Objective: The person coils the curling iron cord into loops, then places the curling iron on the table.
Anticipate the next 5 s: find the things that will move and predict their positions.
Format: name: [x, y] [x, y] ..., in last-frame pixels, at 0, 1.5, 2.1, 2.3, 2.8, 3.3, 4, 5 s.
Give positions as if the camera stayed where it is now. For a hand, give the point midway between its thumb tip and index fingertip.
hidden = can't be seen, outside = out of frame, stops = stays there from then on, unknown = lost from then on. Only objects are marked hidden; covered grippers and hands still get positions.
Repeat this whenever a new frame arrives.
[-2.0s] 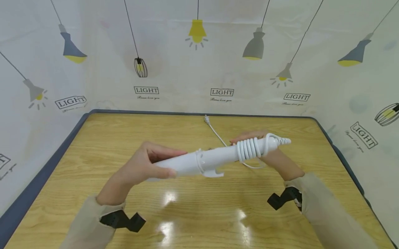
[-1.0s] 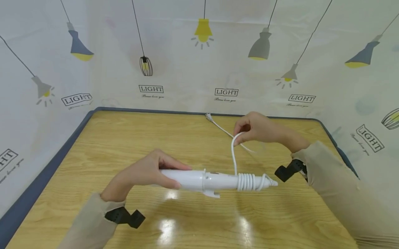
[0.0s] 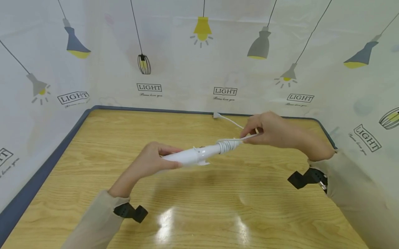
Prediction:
white curling iron: [198, 155] [196, 130] [215, 156] [219, 167] [217, 185] [207, 166] [195, 138] [215, 162]
white power cord: [237, 140] [227, 132] [246, 145] [248, 155] [241, 166] [235, 152] [224, 138] [247, 155]
left hand: [184, 157] [180, 138] [189, 157] [190, 164] [193, 178] [191, 166] [182, 145] [192, 162]
right hand: [240, 141] [232, 150] [240, 141] [235, 141] [241, 145] [241, 147] [233, 150] [232, 152]

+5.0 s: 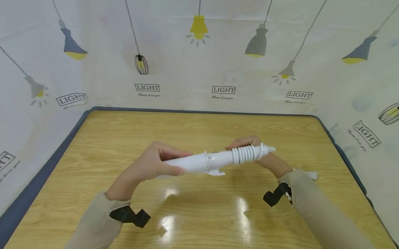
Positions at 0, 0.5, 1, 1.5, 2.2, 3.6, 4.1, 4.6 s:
white curling iron: [213, 160] [214, 183] [209, 174] [201, 154] [202, 134] [216, 157] [218, 183] [210, 170]
white power cord: [246, 154] [239, 176] [234, 163] [226, 146] [223, 129] hidden [243, 174] [235, 161]
left hand: [190, 161] [191, 176] [190, 171] [189, 156] [188, 140] [189, 159] [190, 175] [195, 168]
right hand: [230, 151] [229, 154] [232, 149] [227, 145] [226, 143] unknown

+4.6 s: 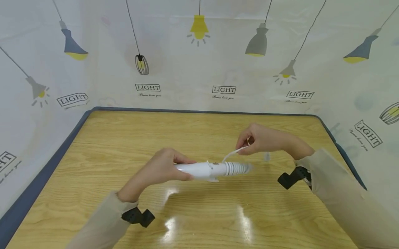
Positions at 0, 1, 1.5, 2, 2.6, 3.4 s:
white curling iron: [211, 170] [200, 133] [211, 139] [216, 159] [219, 189] [214, 178]
white power cord: [236, 161] [223, 131] [234, 130] [247, 150] [247, 183] [236, 171]
left hand: [196, 169] [187, 141] [192, 146] [192, 161] [192, 182] [195, 175]
right hand: [236, 153] [228, 149] [228, 150] [239, 153] [237, 156] [234, 153]

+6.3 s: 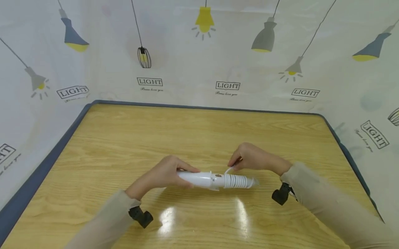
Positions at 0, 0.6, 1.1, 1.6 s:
white curling iron: [216, 181] [217, 174] stops
left hand: [198, 177] [200, 171] [201, 170] [203, 169]

